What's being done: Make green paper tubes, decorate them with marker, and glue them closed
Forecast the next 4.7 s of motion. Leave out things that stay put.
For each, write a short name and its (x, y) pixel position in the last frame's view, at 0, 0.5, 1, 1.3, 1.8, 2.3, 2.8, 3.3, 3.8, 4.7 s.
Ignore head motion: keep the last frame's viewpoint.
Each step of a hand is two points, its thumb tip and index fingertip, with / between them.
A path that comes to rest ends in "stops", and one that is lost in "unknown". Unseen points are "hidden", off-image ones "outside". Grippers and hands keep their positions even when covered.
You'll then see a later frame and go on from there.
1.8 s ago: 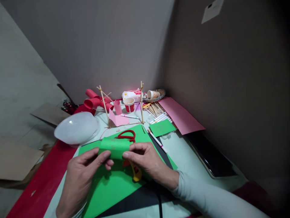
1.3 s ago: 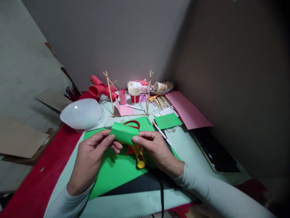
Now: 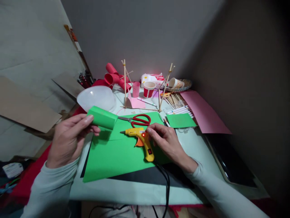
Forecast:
green paper tube: (103, 118) (132, 145) (130, 143) (123, 153) (115, 158) (118, 157) (116, 149) (128, 157) (136, 156) (136, 159)
left hand: (97, 117)/(96, 119) (129, 141)/(122, 154) (132, 156)/(130, 167) (103, 152)/(109, 149) (123, 165)/(121, 137) (118, 167)/(107, 138) (107, 162)/(105, 155) (121, 173)/(118, 165) (128, 170)/(114, 168) (128, 178)/(119, 166)
right hand: (147, 128)/(148, 137) (141, 137)/(137, 128) (133, 159)/(133, 160) (128, 160)/(130, 166) (113, 174)/(115, 178) (117, 166)/(120, 171) (121, 155)/(124, 159) (137, 167)/(137, 172) (176, 163)/(168, 156) (144, 183)/(152, 175)

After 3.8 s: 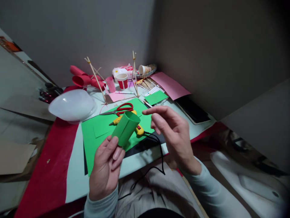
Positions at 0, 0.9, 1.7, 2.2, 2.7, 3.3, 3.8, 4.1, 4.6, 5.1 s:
green paper tube: (126, 128) (126, 130) (131, 127) (156, 116) (156, 115) (139, 115) (127, 119) (129, 116) (109, 116) (104, 110)
left hand: (121, 138)/(111, 146) (122, 142)/(115, 142) (124, 137)/(122, 140) (125, 145)/(124, 142) (125, 146)/(127, 144) (123, 143)/(123, 141) (121, 135)/(119, 138) (100, 131)/(100, 122) (109, 123)/(117, 125) (95, 113)/(98, 118)
right hand: (151, 115)/(145, 114) (131, 132)/(136, 126) (146, 137)/(144, 138) (159, 115)/(159, 119) (159, 115)/(160, 119) (152, 111)/(152, 117) (141, 115)/(142, 122) (137, 116)/(138, 121) (117, 116)/(118, 125) (114, 96)/(101, 82)

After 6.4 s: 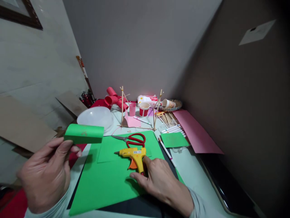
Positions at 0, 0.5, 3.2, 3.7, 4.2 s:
green paper tube: (84, 134) (89, 135) (114, 152) stops
yellow hot glue gun: (136, 156) (136, 156) hidden hidden (140, 183)
left hand: (78, 141)/(68, 140) (81, 143)/(76, 141) (102, 156)/(103, 154) (100, 155)/(103, 155) (102, 155)/(104, 157)
right hand: (131, 172)/(144, 170) (138, 166)/(143, 168) unknown

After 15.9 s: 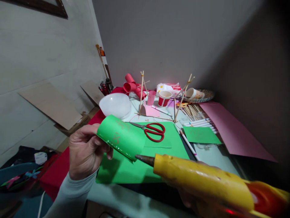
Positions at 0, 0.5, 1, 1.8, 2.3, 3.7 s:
green paper tube: (121, 137) (118, 129) (114, 122) (112, 121) (144, 132) (144, 139)
yellow hot glue gun: hidden hidden (195, 149) (139, 141) (152, 154) (152, 154)

